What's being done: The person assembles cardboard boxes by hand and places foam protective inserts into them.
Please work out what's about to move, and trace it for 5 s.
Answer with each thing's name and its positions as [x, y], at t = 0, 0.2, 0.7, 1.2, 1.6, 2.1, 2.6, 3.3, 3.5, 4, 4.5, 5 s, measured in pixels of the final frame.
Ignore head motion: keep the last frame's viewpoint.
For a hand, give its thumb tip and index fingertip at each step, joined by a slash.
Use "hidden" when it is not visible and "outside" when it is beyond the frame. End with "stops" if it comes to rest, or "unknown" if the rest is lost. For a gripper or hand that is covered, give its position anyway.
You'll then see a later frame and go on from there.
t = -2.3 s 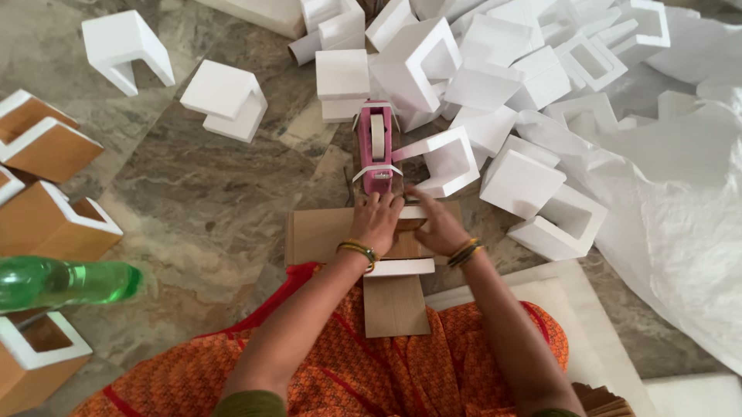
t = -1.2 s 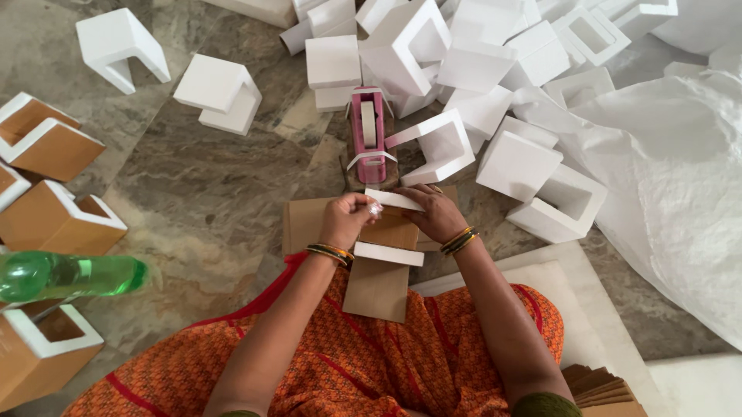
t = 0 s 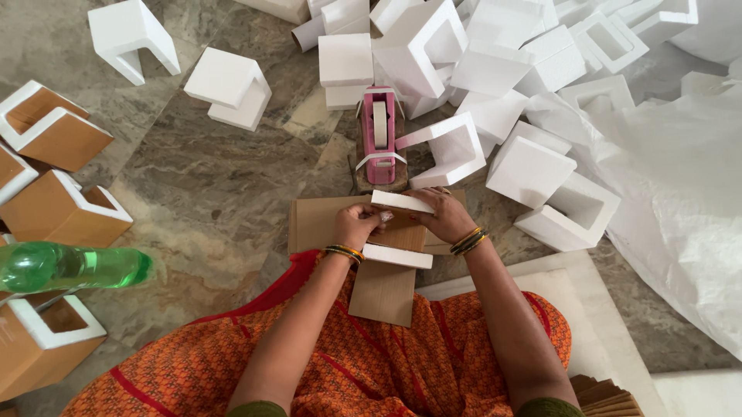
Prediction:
U-shaped white foam insert with brown cardboard cover: [398, 235] [397, 235] [399, 236] [402, 236] [402, 238] [405, 246] [403, 224] [419, 199] [398, 223] [413, 254] [403, 241] [402, 233]
left hand: [390, 212]/[384, 213] [387, 216]/[365, 202] [393, 233]/[385, 201] [389, 175]/[385, 182] [396, 194]/[386, 200] [386, 205]/[383, 200] [386, 221]/[379, 197] [369, 257]/[328, 156] [371, 234]/[358, 194] [382, 246]/[388, 200] [402, 242]/[379, 180] [387, 209]/[387, 193]
right hand: [417, 218]/[407, 192] [418, 217]/[409, 191] [418, 219]/[411, 191] [417, 219]/[410, 193] [417, 220]/[409, 194] [417, 229]/[409, 206] [435, 229]/[449, 187] [452, 210]/[446, 190] [418, 241]/[420, 205] [412, 224]/[410, 193] [411, 206]/[405, 200] [408, 216]/[405, 193]

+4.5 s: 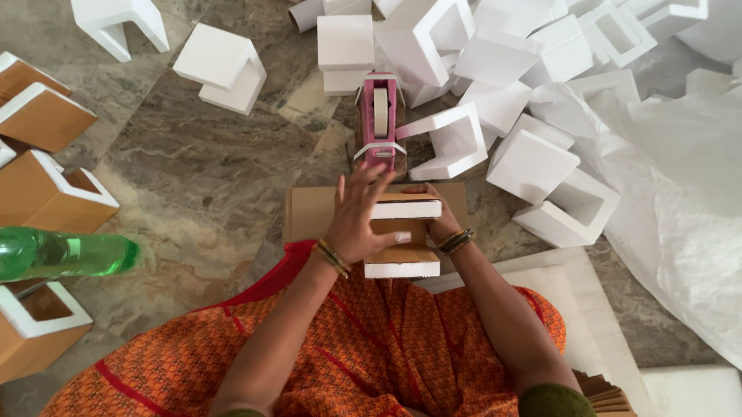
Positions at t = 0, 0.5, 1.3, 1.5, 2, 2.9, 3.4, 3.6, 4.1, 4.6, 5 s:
U-shaped white foam insert with brown cardboard cover: [405, 235] [404, 227] [410, 229] [411, 227] [411, 228] [414, 229] [412, 227] [410, 228] [412, 229] [395, 217] [376, 217]
strip of clear tape: hidden hidden [399, 150] [388, 179] [391, 221] hidden hidden hidden hidden hidden hidden
left hand: [405, 237]/[384, 172] [389, 201]/[390, 185] [393, 148]/[390, 150] [389, 190]/[390, 190] [394, 225]/[365, 188] [384, 170]/[396, 175] [394, 171]/[386, 179] [395, 172]/[388, 180] [389, 193]/[379, 186] [352, 178]/[336, 161] [368, 181]/[368, 174]
right hand: [414, 199]/[408, 192] [411, 210]/[409, 186] [414, 213]/[409, 191] [415, 211]/[411, 189] [417, 213]/[412, 191] [418, 213]/[412, 192] [417, 212]/[413, 188] [416, 213]/[412, 190] [416, 212]/[411, 192] [402, 200]/[400, 179] [376, 201]/[373, 178]

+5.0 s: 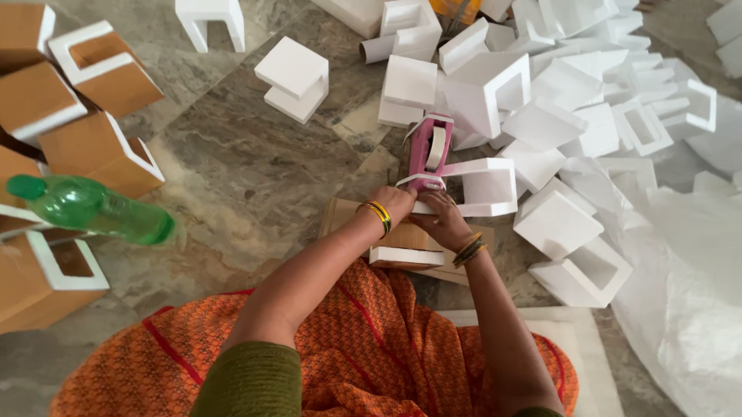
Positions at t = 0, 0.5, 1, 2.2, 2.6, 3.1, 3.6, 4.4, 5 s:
U-shaped white foam insert with brown cardboard cover: [408, 235] [412, 230] [414, 230] [409, 236] [410, 241] [412, 241] [413, 241] [412, 240] [404, 221]
left hand: [406, 202]/[406, 196] [405, 199]/[407, 195] [407, 198]/[410, 194] [436, 238]/[417, 209] [432, 228]/[414, 214] [432, 224]/[419, 208] [426, 223]/[421, 207] [421, 209]/[418, 205] [377, 216]/[364, 200]
right hand: [415, 220]/[416, 199] [439, 168]/[439, 172] [436, 221]/[434, 223] [426, 230]/[439, 211] [437, 189]/[428, 193] [435, 198]/[431, 193] [441, 207]/[430, 208] [423, 226]/[423, 211] [455, 235]/[459, 219]

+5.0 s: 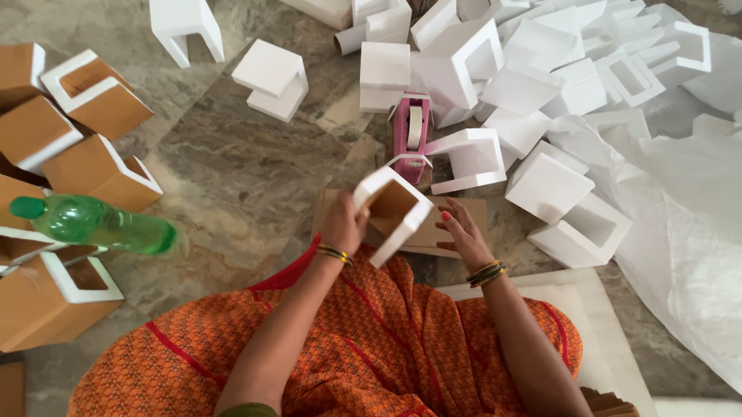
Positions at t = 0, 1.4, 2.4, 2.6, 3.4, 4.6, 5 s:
U-shaped white foam insert with brown cardboard cover: [392, 208] [412, 214] [413, 217] [412, 215] [417, 214] stops
left hand: [365, 207]/[351, 193] [400, 239]/[366, 197] [402, 205]/[379, 187] [402, 201]/[398, 159] [407, 199]/[399, 177] [413, 186]/[400, 180] [410, 186]/[399, 180]
right hand: [443, 215]/[447, 200] [434, 207]/[447, 168] [428, 208]/[425, 185] [427, 209]/[421, 186] [411, 151]/[419, 162] [402, 226]/[394, 231] [411, 202]/[406, 201]

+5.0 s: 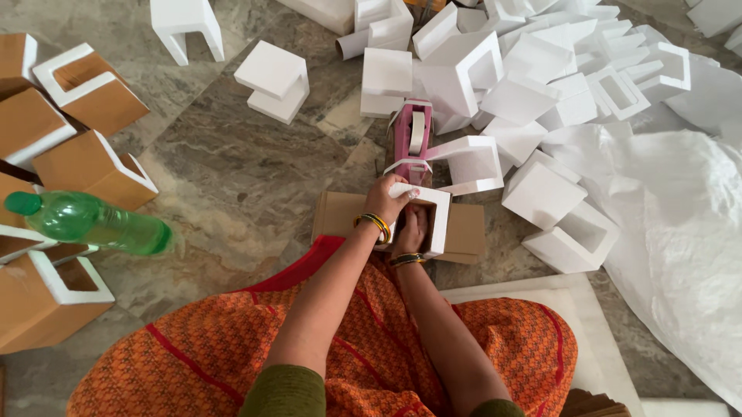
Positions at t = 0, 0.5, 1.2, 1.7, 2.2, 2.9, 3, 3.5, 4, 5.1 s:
U-shaped white foam insert with brown cardboard cover: [421, 220] [421, 217] [423, 219] [422, 220] [422, 220] [428, 220] [428, 221] [434, 232] [420, 230] [419, 225]
left hand: [416, 193]/[404, 186] [422, 199]/[406, 186] [423, 201]/[409, 188] [424, 198]/[407, 189] [424, 202]/[409, 190] [431, 203]/[415, 190] [431, 205]/[415, 193] [433, 211]/[417, 197] [420, 216]/[404, 200] [414, 193]/[415, 190]
right hand: [414, 208]/[408, 207] [406, 228]/[408, 218] [417, 217]/[412, 211] [415, 212]/[412, 206] [445, 189]/[450, 173] [426, 182]/[431, 189] [427, 185]/[434, 192] [429, 202]/[422, 197] [442, 205]/[450, 197] [436, 251]/[450, 222]

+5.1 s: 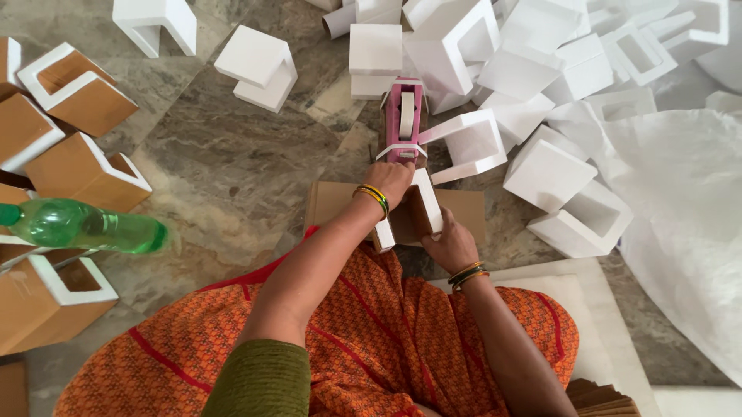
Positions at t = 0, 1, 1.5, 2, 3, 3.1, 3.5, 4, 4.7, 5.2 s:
U-shaped white foam insert with brown cardboard cover: [408, 210] [401, 212] [391, 204] [407, 204] [419, 214] [418, 213] [415, 216] [399, 210] [371, 182] [374, 201]
left hand: [401, 175]/[403, 171] [352, 190]/[357, 181] [347, 194]/[359, 195] [356, 209]/[358, 198] [367, 197]/[373, 190] [361, 209]/[369, 204] [381, 231]/[378, 221] [359, 220]/[348, 209] [416, 235]/[402, 197] [399, 191]/[407, 177]
right hand: [426, 236]/[441, 204] [423, 217]/[439, 192] [417, 226]/[421, 219] [406, 211]/[413, 179] [414, 205]/[398, 192] [421, 205]/[405, 186] [410, 214]/[390, 205] [420, 208]/[415, 176] [455, 204]/[444, 192] [415, 198]/[427, 177]

